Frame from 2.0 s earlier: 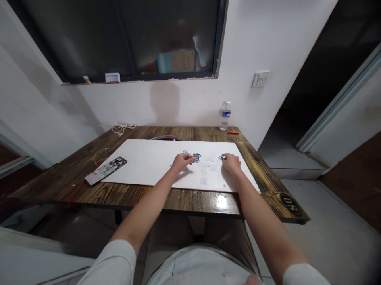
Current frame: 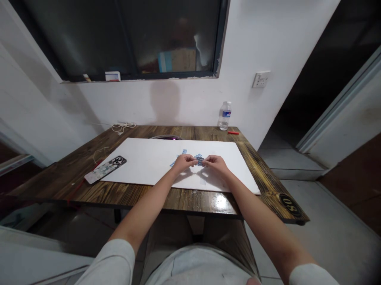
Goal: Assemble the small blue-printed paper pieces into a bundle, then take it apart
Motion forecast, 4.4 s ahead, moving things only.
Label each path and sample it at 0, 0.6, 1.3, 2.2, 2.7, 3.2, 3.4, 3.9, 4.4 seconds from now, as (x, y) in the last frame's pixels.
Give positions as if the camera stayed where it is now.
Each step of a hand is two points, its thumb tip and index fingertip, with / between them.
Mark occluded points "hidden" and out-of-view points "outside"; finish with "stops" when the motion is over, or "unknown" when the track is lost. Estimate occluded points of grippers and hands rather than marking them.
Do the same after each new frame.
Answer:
small blue-printed paper piece: (173, 164) (173, 164) hidden (176, 159) (193, 158) (196, 161) hidden hidden hidden
left hand: (200, 162)/(196, 163) (201, 165)/(198, 165) (178, 159)/(176, 161) (174, 162)/(179, 158) (194, 162)/(193, 156) (198, 163)/(195, 158) (198, 164)/(196, 159) (180, 153)/(182, 150) (180, 159)/(181, 159)

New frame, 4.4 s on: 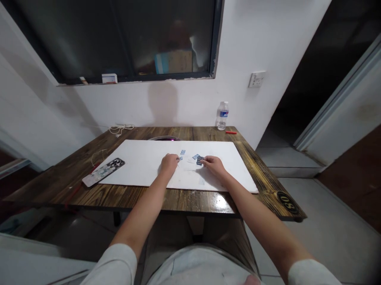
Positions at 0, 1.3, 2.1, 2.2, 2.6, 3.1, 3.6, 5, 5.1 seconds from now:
small blue-printed paper piece: (180, 159) hidden (181, 156) (188, 158) (196, 161) hidden hidden hidden hidden
small blue-printed paper piece: (183, 152) (183, 152) (183, 152) (183, 152) (183, 152) (183, 152) (183, 152) (192, 162) (195, 162)
left hand: (178, 160)/(179, 160) (179, 160)/(181, 158) (181, 158)/(185, 157) (185, 159)/(188, 158) (195, 163)/(196, 163) (196, 163)/(192, 159) (185, 160)/(185, 154) (192, 159)/(194, 158) (194, 161)/(196, 160)

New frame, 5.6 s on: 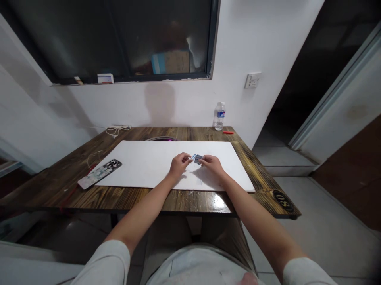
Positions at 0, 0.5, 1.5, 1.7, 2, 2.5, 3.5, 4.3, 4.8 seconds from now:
bundle of blue-printed paper pieces: (198, 159) (209, 151) (209, 151) (208, 152) (204, 155) (199, 159) (182, 151) (184, 154) (192, 158)
small blue-printed paper piece: (193, 157) (193, 157) (200, 152) (200, 154) (200, 156) hidden hidden hidden hidden
small blue-printed paper piece: hidden hidden hidden hidden hidden hidden hidden (210, 160) (198, 157)
left hand: (193, 159)/(192, 158) (194, 158)/(194, 158) (195, 152)/(198, 154) (196, 154)/(200, 154) (196, 156)/(200, 155) (200, 160)/(197, 158) (183, 152)/(181, 152) (186, 154)/(183, 156) (194, 158)/(190, 161)
right hand: (199, 160)/(200, 164) (209, 151)/(210, 155) (208, 151)/(209, 155) (207, 152)/(208, 156) (203, 155)/(204, 159) (200, 160)/(201, 164) (208, 165)/(207, 159) (207, 161)/(208, 160) (200, 158)/(199, 160)

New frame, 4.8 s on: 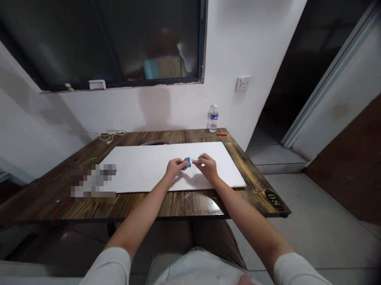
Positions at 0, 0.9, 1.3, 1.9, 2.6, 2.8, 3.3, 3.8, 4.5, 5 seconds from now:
small blue-printed paper piece: hidden hidden hidden hidden (193, 169) (190, 163) (188, 160) hidden hidden hidden
left hand: (189, 162)/(185, 165) (190, 162)/(188, 163) (184, 158)/(182, 159) (183, 158)/(180, 159) (183, 158)/(180, 159) (183, 158)/(181, 159) (186, 159)/(184, 160) (190, 163)/(187, 164) (185, 158)/(182, 159) (185, 158)/(182, 159)
right hand: (194, 162)/(194, 164) (193, 164)/(189, 160) (195, 174)/(193, 169) (196, 175)/(194, 174) (195, 172)/(194, 174) (190, 163)/(189, 165) (189, 160)/(190, 160) (189, 163)/(192, 163) (197, 167)/(196, 168) (194, 161)/(195, 164)

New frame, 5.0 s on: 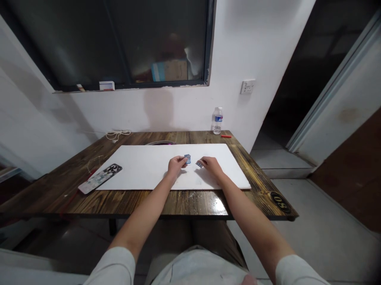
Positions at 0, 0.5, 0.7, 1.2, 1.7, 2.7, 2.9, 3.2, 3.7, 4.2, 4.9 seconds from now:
bundle of blue-printed paper pieces: (188, 159) (194, 162) (193, 163) (189, 159) (188, 160) (188, 160) (189, 160) (190, 162) (194, 164) (189, 159) (190, 160)
small blue-printed paper piece: hidden hidden hidden hidden (199, 178) (197, 170) (196, 169) (196, 162) hidden hidden hidden
left hand: (190, 158)/(186, 159) (195, 163)/(192, 164) (194, 163)/(192, 164) (191, 159)/(187, 159) (190, 159)/(187, 160) (190, 159)/(187, 160) (191, 159)/(187, 160) (192, 161)/(188, 162) (195, 164)/(193, 165) (190, 159)/(187, 160) (191, 160)/(188, 161)
right hand: (198, 161)/(199, 165) (194, 162)/(198, 165) (194, 164)/(197, 166) (199, 185)/(195, 178) (198, 181)/(196, 176) (197, 170)/(195, 173) (196, 167)/(196, 169) (197, 160)/(198, 163) (194, 163)/(199, 167) (210, 157)/(209, 153) (205, 164)/(203, 163)

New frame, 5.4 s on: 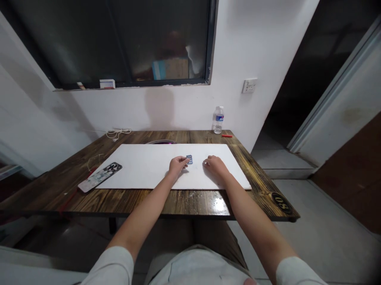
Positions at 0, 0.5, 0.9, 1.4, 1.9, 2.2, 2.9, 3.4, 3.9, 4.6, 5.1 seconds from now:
small blue-printed paper piece: hidden hidden hidden hidden hidden hidden hidden hidden (208, 165) (209, 164) (196, 162)
right hand: (206, 164)/(205, 167) (206, 164)/(204, 164) (207, 165)/(204, 165) (207, 165)/(204, 164) (209, 162)/(204, 156) (200, 160)/(199, 158) (196, 161)/(198, 161) (204, 155)/(205, 156) (208, 166)/(207, 161) (209, 166)/(206, 165) (197, 165)/(197, 166)

